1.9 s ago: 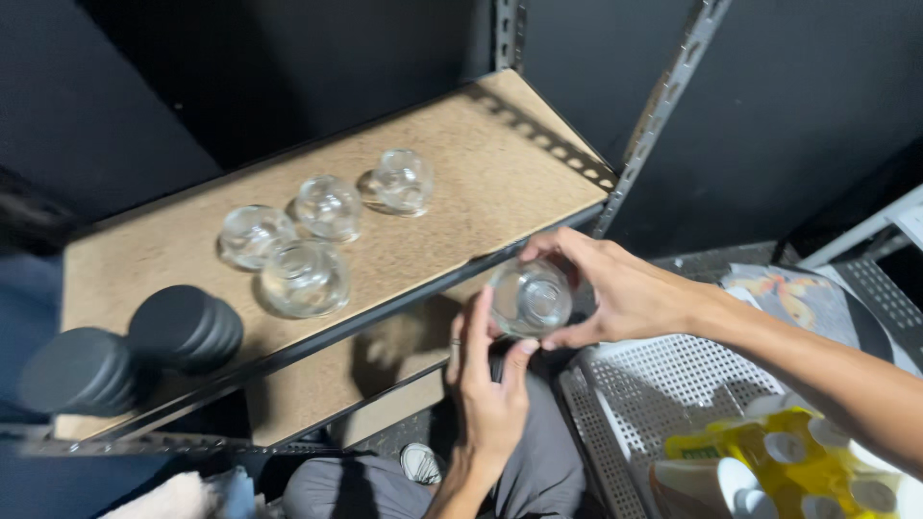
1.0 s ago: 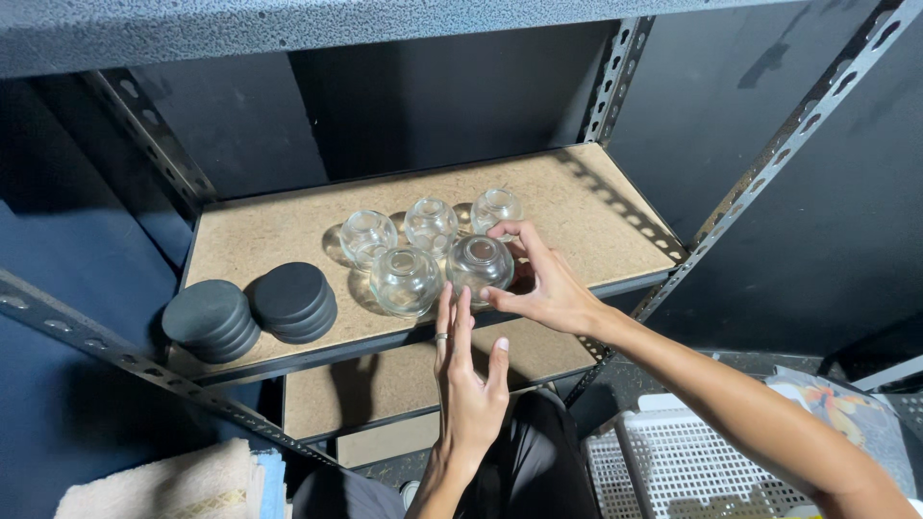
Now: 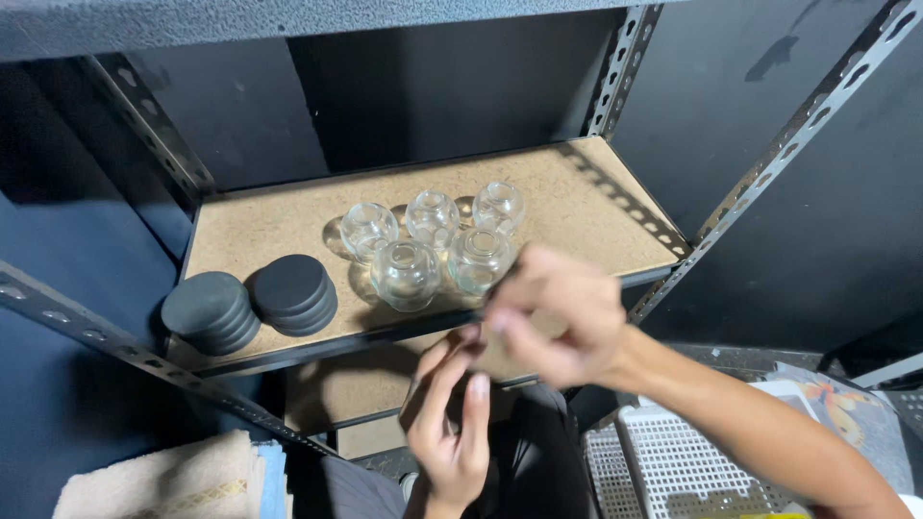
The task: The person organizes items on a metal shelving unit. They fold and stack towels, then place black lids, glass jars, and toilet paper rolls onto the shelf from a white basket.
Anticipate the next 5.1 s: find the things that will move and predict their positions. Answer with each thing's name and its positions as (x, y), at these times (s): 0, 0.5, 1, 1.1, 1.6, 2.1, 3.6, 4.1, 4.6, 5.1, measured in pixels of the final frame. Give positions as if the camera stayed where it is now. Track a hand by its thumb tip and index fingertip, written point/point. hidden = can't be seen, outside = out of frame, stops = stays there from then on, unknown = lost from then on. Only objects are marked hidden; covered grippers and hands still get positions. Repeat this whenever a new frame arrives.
white toilet paper roll: hidden hidden outside outside outside outside (219, 172) (224, 179) stops
left hand: (473, 391)/(474, 356) (362, 465)/(371, 444) (466, 506)/(458, 451) (484, 506)/(480, 449) outside/(753, 495) outside (234, 173)/(212, 149) (222, 175)/(208, 157) (522, 263)/(522, 249) (837, 489)/(877, 508)
right hand: (491, 324)/(485, 330) (340, 439)/(341, 442) (480, 505)/(475, 449) (495, 510)/(492, 450) outside outside (214, 184)/(187, 148) (219, 185)/(173, 128) (558, 304)/(537, 282) outside

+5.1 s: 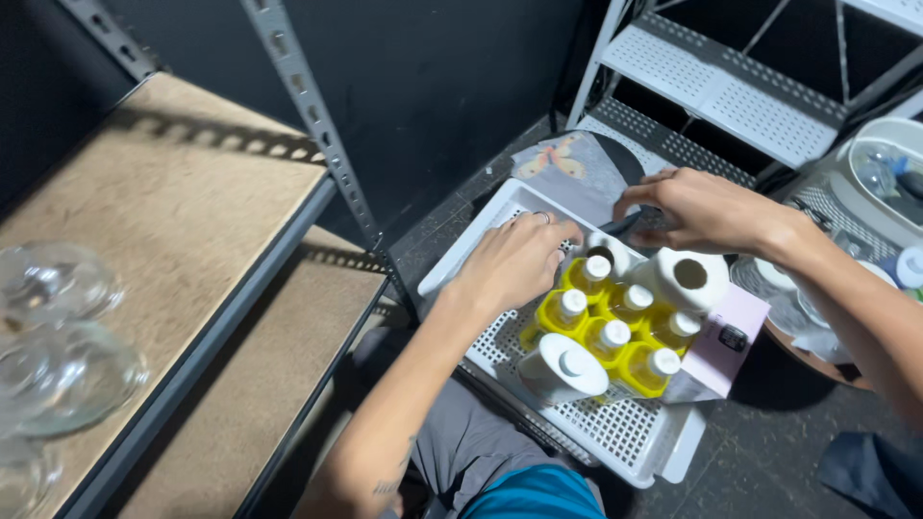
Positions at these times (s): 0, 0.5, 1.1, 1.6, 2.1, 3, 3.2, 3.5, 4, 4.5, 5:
white toilet paper roll: (684, 280) (658, 240) (80, 198) outside outside outside stops
white toilet paper roll: (609, 252) (609, 252) (609, 252) (609, 252) (609, 252) (609, 252) (608, 247) (606, 240) (584, 237) (374, 175) outside
left hand: (548, 261)/(574, 251) (572, 257)/(603, 223) (168, 254)/(131, 177) outside outside (261, 384)/(288, 341) (453, 318)/(463, 307) (527, 284)/(549, 269) (545, 271)/(570, 243) (411, 226)/(351, 155) outside
right hand: (632, 250)/(617, 227) (652, 241)/(637, 212) (230, 234)/(89, 135) outside outside (306, 331)/(287, 322) (497, 275)/(484, 265) (598, 249)/(576, 240) (589, 233)/(574, 217) (372, 162)/(351, 127) outside

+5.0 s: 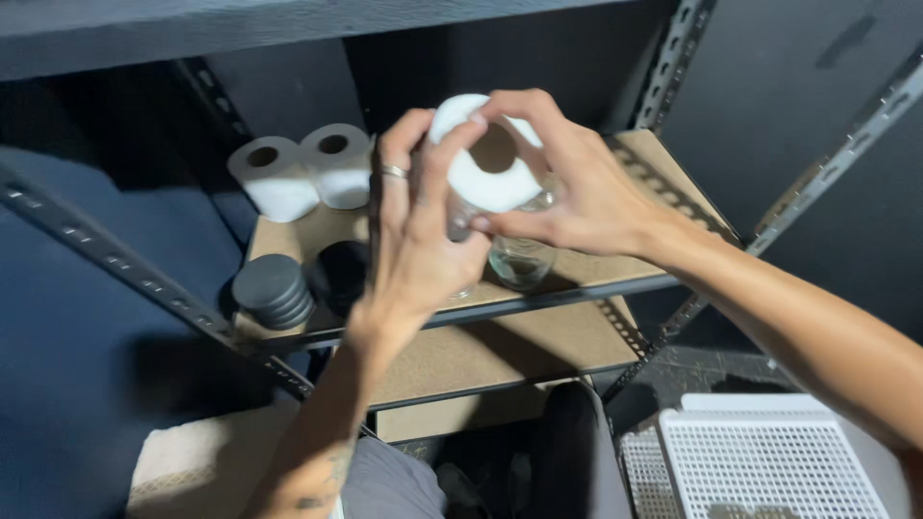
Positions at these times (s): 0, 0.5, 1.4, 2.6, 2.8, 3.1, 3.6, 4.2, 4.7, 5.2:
white toilet paper roll: (490, 161) (297, 212) (282, 222) stops
white toilet paper roll: hidden hidden hidden outside outside (795, 293) (398, 184) (349, 215) (362, 208) (362, 208)
left hand: (473, 221)/(471, 134) (279, 223)/(291, 192) (451, 255)/(461, 196) outside (922, 503)/outside (798, 364)/(775, 232) (409, 219)/(390, 136) (332, 229)/(339, 188) (346, 218)/(353, 172) (558, 450)/(571, 443)
right hand: (482, 232)/(484, 122) (299, 229)/(289, 194) (489, 256)/(455, 234) outside outside (830, 305)/(813, 231) (405, 207)/(397, 156) (356, 233)/(351, 202) (347, 187)/(340, 142) (574, 433)/(565, 423)

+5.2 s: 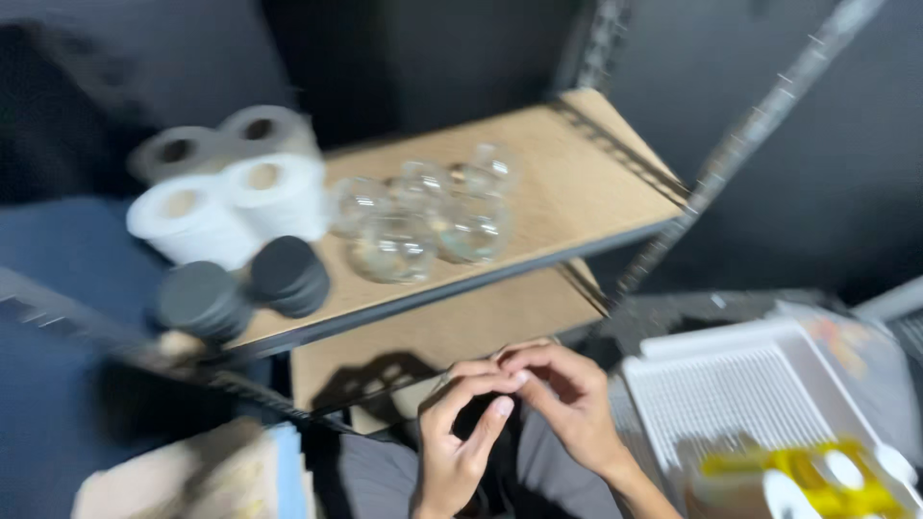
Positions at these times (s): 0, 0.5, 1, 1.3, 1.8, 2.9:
white oval bottle: (764, 497) (764, 497) (743, 508) (721, 464) (771, 433) (771, 433)
left hand: (502, 407)/(515, 398) outside/(694, 470) outside/(701, 467) (686, 511)/(654, 442) outside outside/(695, 477)
right hand: (518, 387)/(509, 379) outside outside outside/(712, 517) outside outside/(867, 486)

